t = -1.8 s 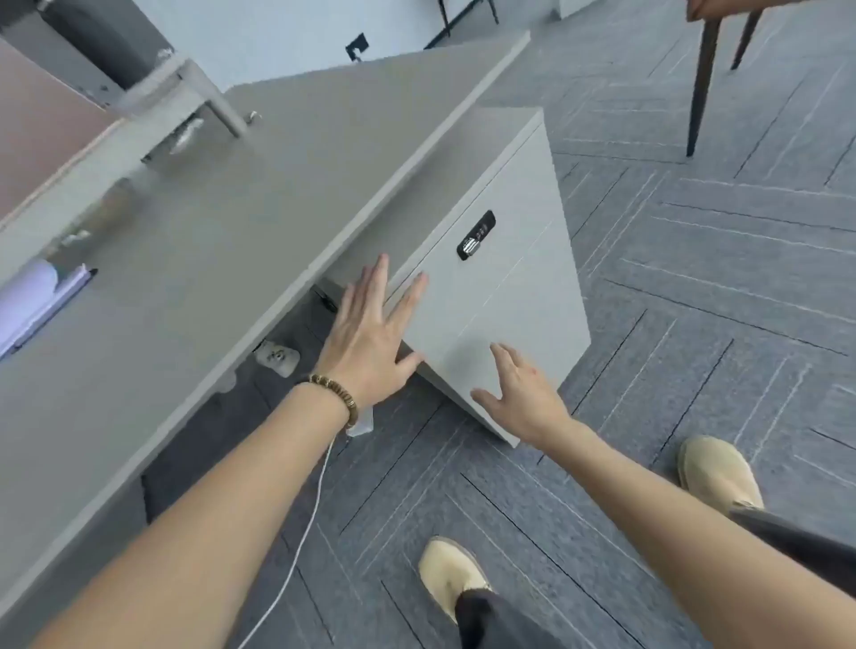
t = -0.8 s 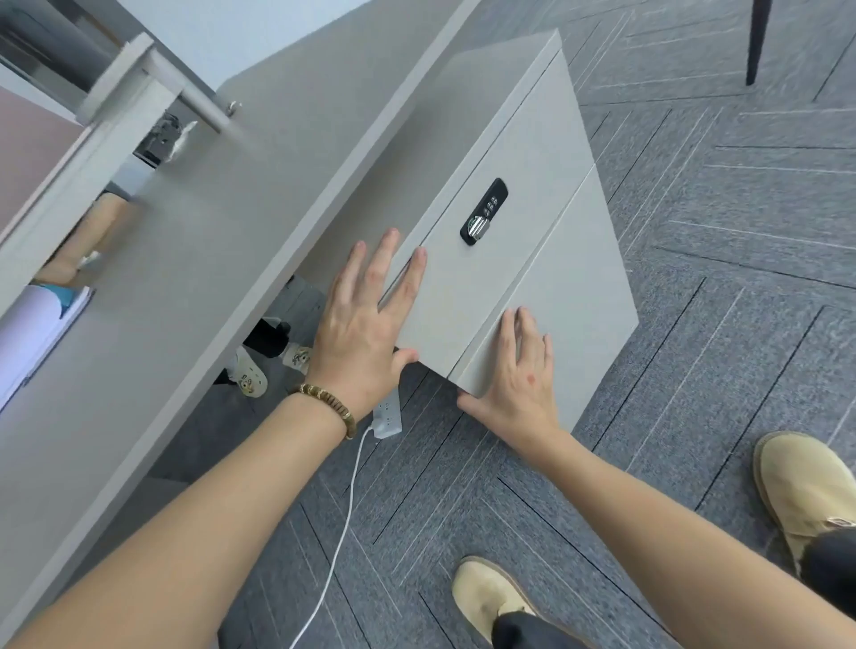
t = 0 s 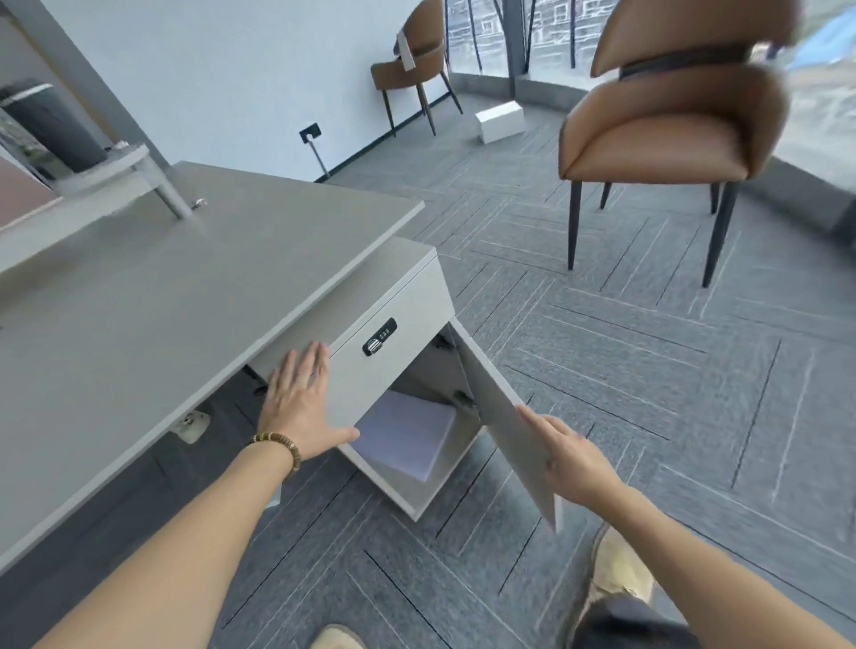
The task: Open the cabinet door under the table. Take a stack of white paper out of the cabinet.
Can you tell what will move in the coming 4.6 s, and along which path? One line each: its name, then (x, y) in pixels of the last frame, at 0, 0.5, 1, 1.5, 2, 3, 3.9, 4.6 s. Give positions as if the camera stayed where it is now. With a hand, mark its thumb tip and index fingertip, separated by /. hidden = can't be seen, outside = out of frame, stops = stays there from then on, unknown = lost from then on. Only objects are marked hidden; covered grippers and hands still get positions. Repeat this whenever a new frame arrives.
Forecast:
grey cabinet door: (506, 419) (527, 399) (538, 392) (501, 338) stops
stack of white paper: (404, 432) (404, 432) (404, 432) (404, 432) (404, 432) (421, 428) (429, 448) (436, 452)
left hand: (364, 426)/(318, 339) (366, 408)/(321, 347) (359, 403)/(323, 349) (399, 466)/(373, 420) (442, 462)/(408, 441) (437, 456)/(399, 455) (460, 490)/(424, 494) (449, 488)/(436, 493)
right hand: (546, 462)/(519, 404) (532, 413)/(561, 357) (527, 400)/(556, 337) (455, 411)/(475, 363) (449, 437)/(460, 411) (436, 427)/(438, 398) (472, 462)/(479, 451) (469, 466)/(474, 457)

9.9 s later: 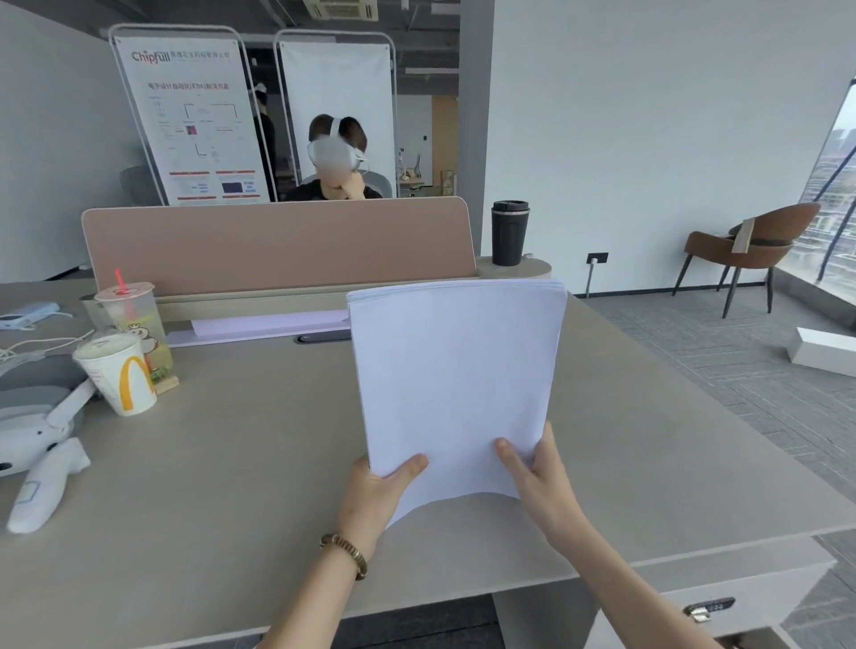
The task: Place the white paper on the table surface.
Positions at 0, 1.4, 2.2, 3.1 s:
stack of white paper: (457, 392) (571, 367) stops
left hand: (426, 457)/(421, 443) (542, 390)/(533, 377) (553, 378)/(539, 375) (557, 375)/(520, 373)
right hand: (499, 439)/(511, 414) (608, 381)/(616, 383) (610, 372)/(624, 375) (612, 364)/(629, 353)

